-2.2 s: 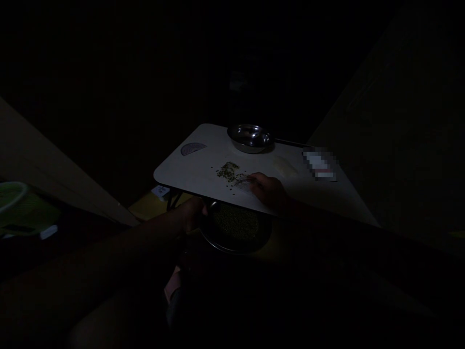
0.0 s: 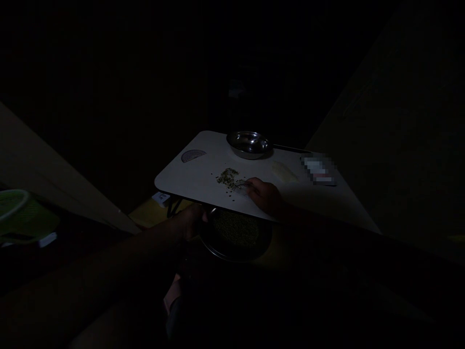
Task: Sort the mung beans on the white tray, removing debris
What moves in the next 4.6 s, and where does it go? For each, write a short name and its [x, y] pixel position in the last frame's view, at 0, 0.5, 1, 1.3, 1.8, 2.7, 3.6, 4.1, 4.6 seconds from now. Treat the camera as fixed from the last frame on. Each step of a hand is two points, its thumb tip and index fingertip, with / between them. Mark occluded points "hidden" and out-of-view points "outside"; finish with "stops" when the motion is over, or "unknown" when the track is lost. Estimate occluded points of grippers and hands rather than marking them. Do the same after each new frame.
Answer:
clear plastic protractor: [242, 187] [239, 187] [232, 202] [242, 193] [237, 185] [238, 182] [246, 193] [242, 200] [246, 193]
right hand: [249, 190]/[245, 184] [247, 191]/[242, 185] [239, 203]/[234, 198] [248, 195]/[245, 189] [244, 187]/[242, 181] [246, 184]/[245, 179] [252, 196]/[249, 189] [250, 201]/[246, 195] [254, 194]/[250, 189]

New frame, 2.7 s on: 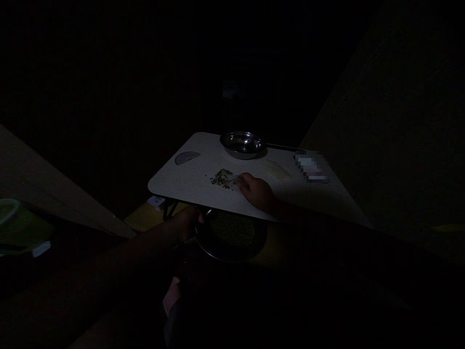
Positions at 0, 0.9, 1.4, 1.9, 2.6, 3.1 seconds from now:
clear plastic protractor: [232, 182] [240, 193] [237, 200] [241, 193] [238, 189] [236, 192]
right hand: [240, 185]/[239, 179] [247, 196]/[243, 189] [245, 201]/[241, 195] [248, 194]/[244, 189] [245, 192]/[242, 185] [243, 196]/[240, 188]

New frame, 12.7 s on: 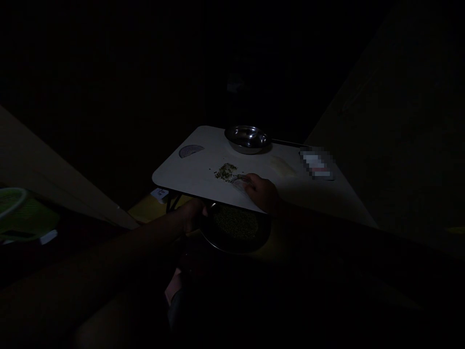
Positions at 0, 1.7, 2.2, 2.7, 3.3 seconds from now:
clear plastic protractor: [238, 181] [227, 190] [240, 183] [239, 182] [235, 181]
right hand: [246, 185]/[243, 178] [234, 190]/[230, 183] [246, 185]/[243, 179] [245, 184]/[242, 177] [241, 183]/[238, 176]

